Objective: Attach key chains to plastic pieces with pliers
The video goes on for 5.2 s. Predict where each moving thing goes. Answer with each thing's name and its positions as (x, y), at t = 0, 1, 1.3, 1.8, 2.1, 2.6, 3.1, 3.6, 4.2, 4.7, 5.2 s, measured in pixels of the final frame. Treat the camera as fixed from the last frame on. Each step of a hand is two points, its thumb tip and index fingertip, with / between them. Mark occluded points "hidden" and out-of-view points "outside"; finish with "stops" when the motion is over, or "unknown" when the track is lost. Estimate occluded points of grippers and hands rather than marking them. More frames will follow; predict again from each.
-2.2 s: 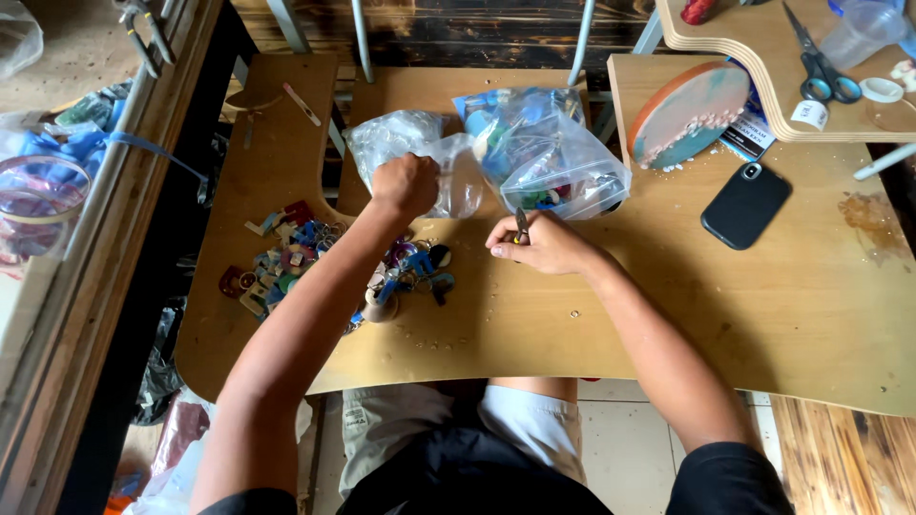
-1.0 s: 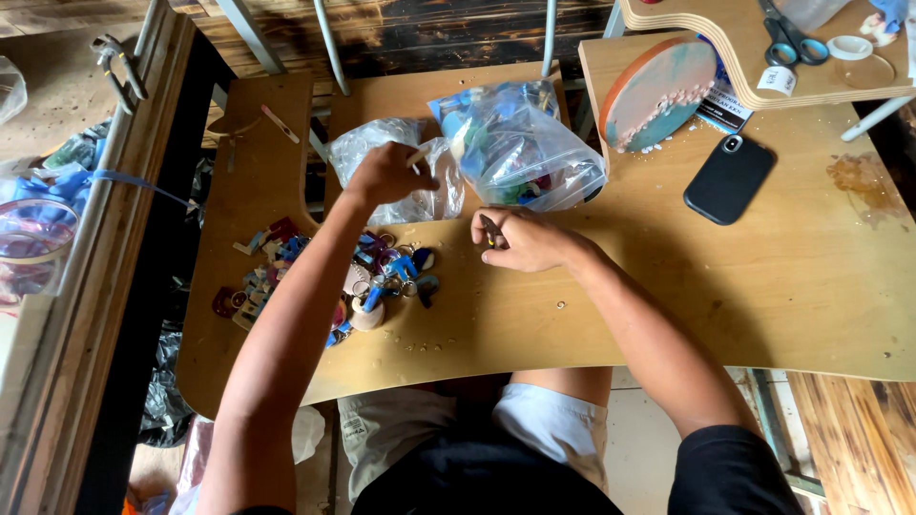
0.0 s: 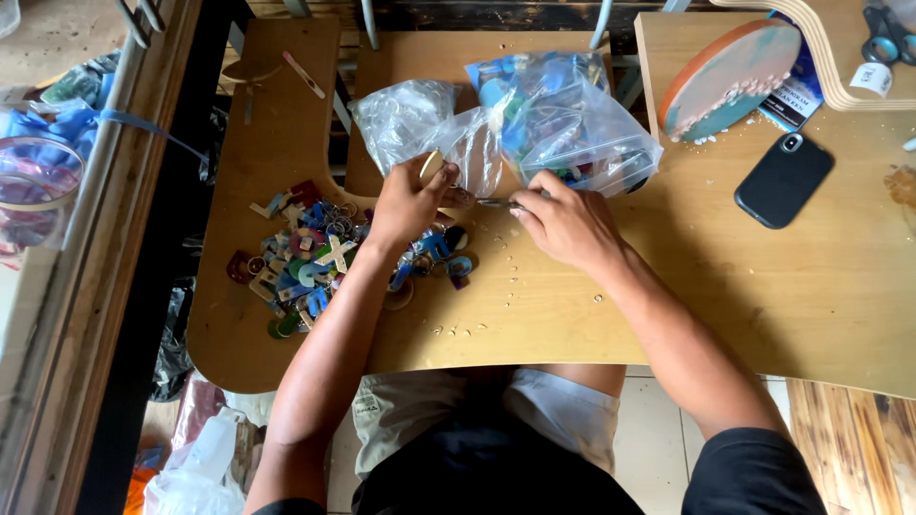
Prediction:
pliers with black and yellow handles: (504, 203) (504, 202) (515, 190) (519, 189) (520, 189) (523, 198) (524, 202) (537, 193) (538, 193) (538, 198) (532, 208)
cream-edged plastic piece: (429, 164) (430, 164) (431, 163) (455, 182) (463, 183) (469, 194) (462, 194) (449, 185) (457, 177) (466, 169) (477, 195)
metal key ring with chain: (458, 197) (461, 195) (457, 183) (480, 191) (485, 198) (492, 210) (485, 215) (491, 196) (500, 209) stops
left hand: (457, 167)/(460, 179) (457, 162)/(459, 180) (452, 161)/(453, 187) (481, 186)/(480, 180) (475, 183)/(478, 179) (477, 199)/(482, 184) (484, 199)/(481, 206) (474, 187)/(471, 192) (460, 262)/(495, 285) (462, 178)/(495, 180) (474, 194)/(484, 201)
right hand: (521, 212)/(517, 207) (518, 213)/(517, 206) (532, 195)/(531, 184) (529, 190)/(531, 181) (529, 191)/(534, 184) (529, 208)/(539, 200) (538, 182)/(548, 198) (538, 191)/(547, 192) (542, 197)/(548, 192) (526, 197)/(543, 196) (516, 211)/(529, 216)

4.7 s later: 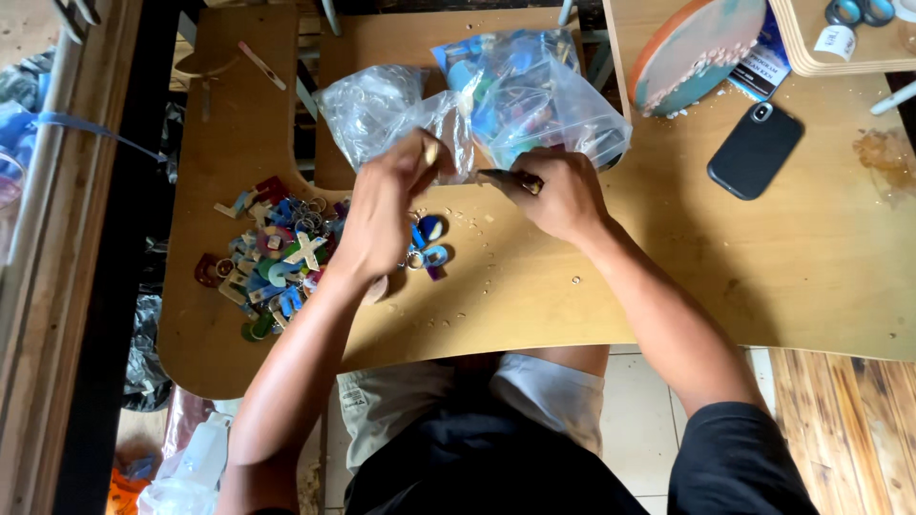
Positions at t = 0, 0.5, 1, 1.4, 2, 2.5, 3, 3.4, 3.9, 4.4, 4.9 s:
pliers with black and yellow handles: (512, 179) (506, 190) (507, 190) (509, 189) (509, 189) (508, 191) (515, 186) (550, 174) (608, 124) (612, 117) (601, 128)
cream-edged plastic piece: (431, 152) (448, 179) (448, 179) (447, 176) (447, 177) (445, 179) (442, 181) (456, 179) (554, 167) hidden hidden
metal key ring with chain: (472, 193) (469, 193) (474, 210) (472, 208) (470, 192) (470, 195) (479, 199) (503, 201) (538, 154) (575, 104) (568, 124)
left hand: (426, 161)/(462, 162) (444, 179)/(456, 185) (443, 182)/(455, 182) (441, 179)/(455, 179) (441, 181)/(456, 178) (441, 181)/(455, 183) (437, 182)/(453, 186) (452, 187)/(458, 175) (562, 168)/(552, 182) (561, 112)/(567, 106) (581, 91)/(569, 76)
right hand: (500, 179)/(517, 177) (490, 194)/(504, 198) (489, 192)/(504, 200) (491, 192)/(505, 199) (491, 192)/(506, 200) (488, 193)/(503, 203) (495, 191)/(512, 207) (538, 183)/(544, 182) (600, 128)/(594, 73) (614, 128)/(620, 54) (608, 135)/(606, 62)

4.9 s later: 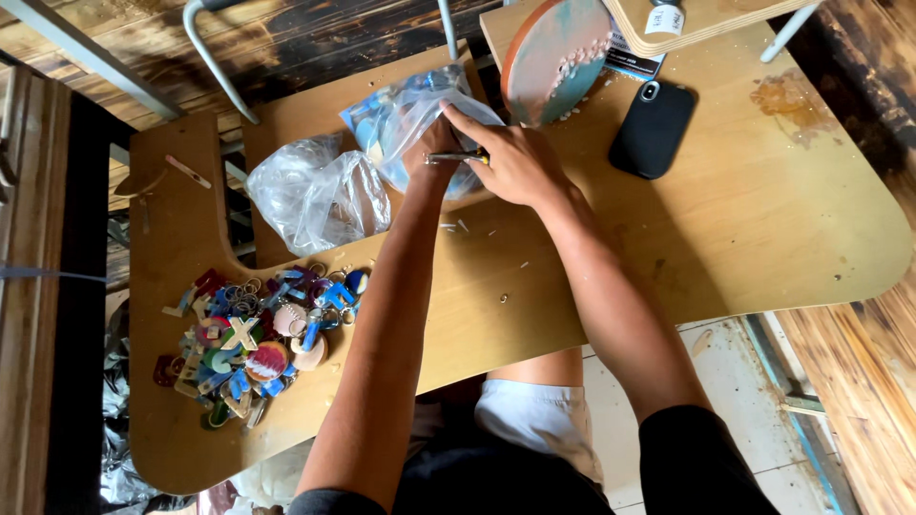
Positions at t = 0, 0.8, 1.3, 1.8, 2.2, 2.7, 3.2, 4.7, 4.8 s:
pliers with black and yellow handles: (462, 156) (470, 151) (468, 152) (471, 151) (471, 151) (470, 152) (472, 181) (430, 222) (431, 223)
metal key ring with chain: (431, 160) (439, 163) (439, 163) (442, 162) (442, 165) (436, 172) (419, 211) (405, 249) (403, 240)
left hand: (457, 121)/(446, 109) (440, 119)/(435, 119) (422, 120)/(408, 119) (428, 117)/(413, 110) (445, 146)/(432, 124) (441, 151)/(437, 150) (444, 213)/(443, 205) (367, 242)/(355, 240) (367, 241)/(356, 239)
right hand: (473, 159)/(441, 98) (479, 152)/(449, 98) (476, 155)/(473, 158) (479, 152)/(479, 160) (476, 153)/(476, 155) (473, 156)/(472, 156) (472, 195)/(490, 200) (422, 234)/(419, 234) (423, 236)/(418, 234)

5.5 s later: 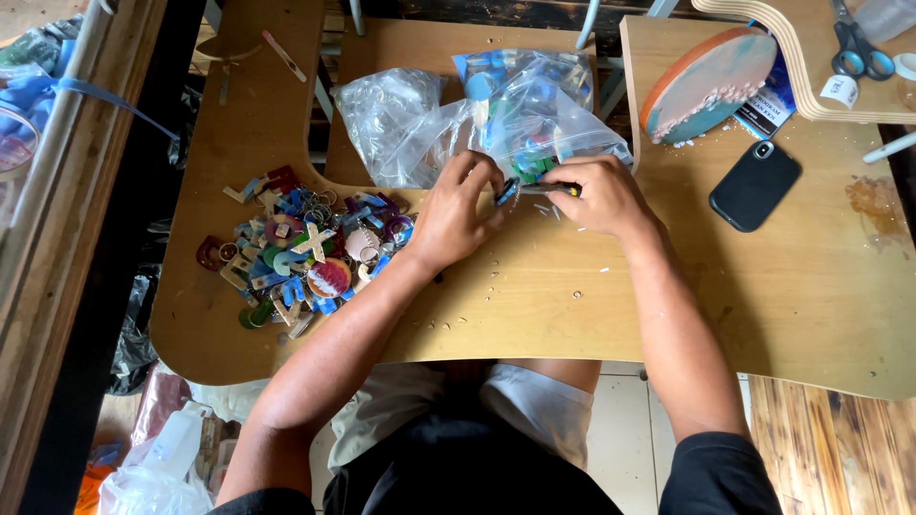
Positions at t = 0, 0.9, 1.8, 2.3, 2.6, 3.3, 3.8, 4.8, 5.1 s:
pliers with black and yellow handles: (552, 187) (541, 183) (532, 192) (526, 187) (537, 187) (541, 176) stops
dark round plastic piece: (505, 192) (506, 199) (493, 200) (496, 201) (469, 222) (408, 269) stops
left hand: (503, 202)/(496, 189) (499, 184)/(497, 184) (492, 188)/(493, 191) (487, 183)/(488, 181) (473, 216)/(460, 215) (413, 230)/(404, 229) (413, 140)/(416, 149) (409, 139)/(406, 147) (416, 151)/(412, 154)
right hand: (552, 192)/(545, 186) (551, 178)/(540, 172) (532, 191)/(526, 190) (532, 192)/(529, 180) (540, 192)/(532, 183) (542, 185)/(542, 182) (543, 188)/(549, 184) (544, 189)/(558, 192) (547, 189)/(557, 190)

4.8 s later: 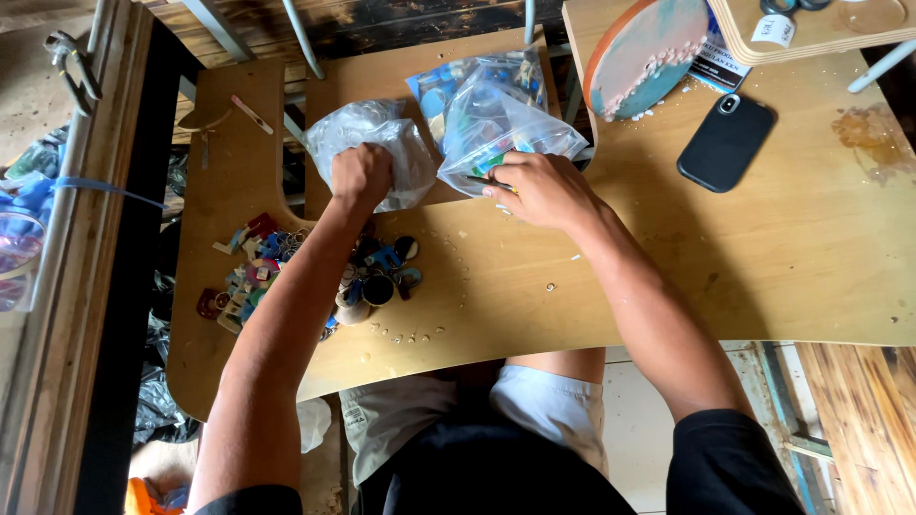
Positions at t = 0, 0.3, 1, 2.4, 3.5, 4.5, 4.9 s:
pliers with black and yellow handles: (490, 182) (491, 181) (489, 186) (490, 189) (453, 208) (468, 217) (465, 227)
metal key ring with chain: hidden hidden hidden (411, 170) (416, 205) (446, 222) (436, 232)
left hand: (377, 165)/(376, 173) (384, 175)/(382, 179) (376, 174)/(376, 178) (402, 172)/(402, 167) (419, 199)/(418, 199) (399, 196)/(399, 170) (423, 221)/(423, 215)
right hand: (491, 190)/(508, 190) (493, 190)/(506, 189) (490, 191)/(497, 193) (491, 192)/(495, 193) (469, 216)/(468, 203) (467, 223)/(494, 237) (462, 244)/(479, 256)

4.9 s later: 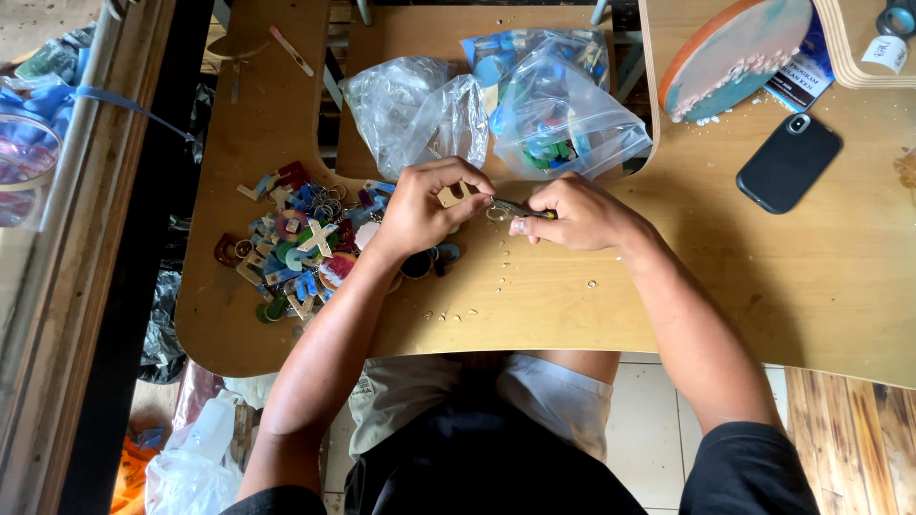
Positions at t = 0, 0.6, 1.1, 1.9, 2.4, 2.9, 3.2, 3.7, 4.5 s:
pliers with black and yellow handles: (524, 210) (525, 214) (528, 211) (525, 220) (525, 220) (530, 217) (529, 219) (529, 221) (537, 224)
left hand: (489, 198)/(493, 192) (492, 203)/(497, 202) (486, 190)/(490, 191) (493, 195)/(498, 197) (494, 198)/(499, 198) (492, 196)/(494, 196) (492, 200)/(486, 211) (497, 212)/(486, 222) (501, 212)/(499, 220)
right hand: (518, 228)/(533, 243) (518, 234)/(536, 252) (511, 220)/(530, 239) (515, 232)/(525, 251) (513, 234)/(526, 261) (522, 228)/(544, 252) (525, 229)/(547, 253) (528, 235)/(552, 252) (535, 240)/(562, 256)

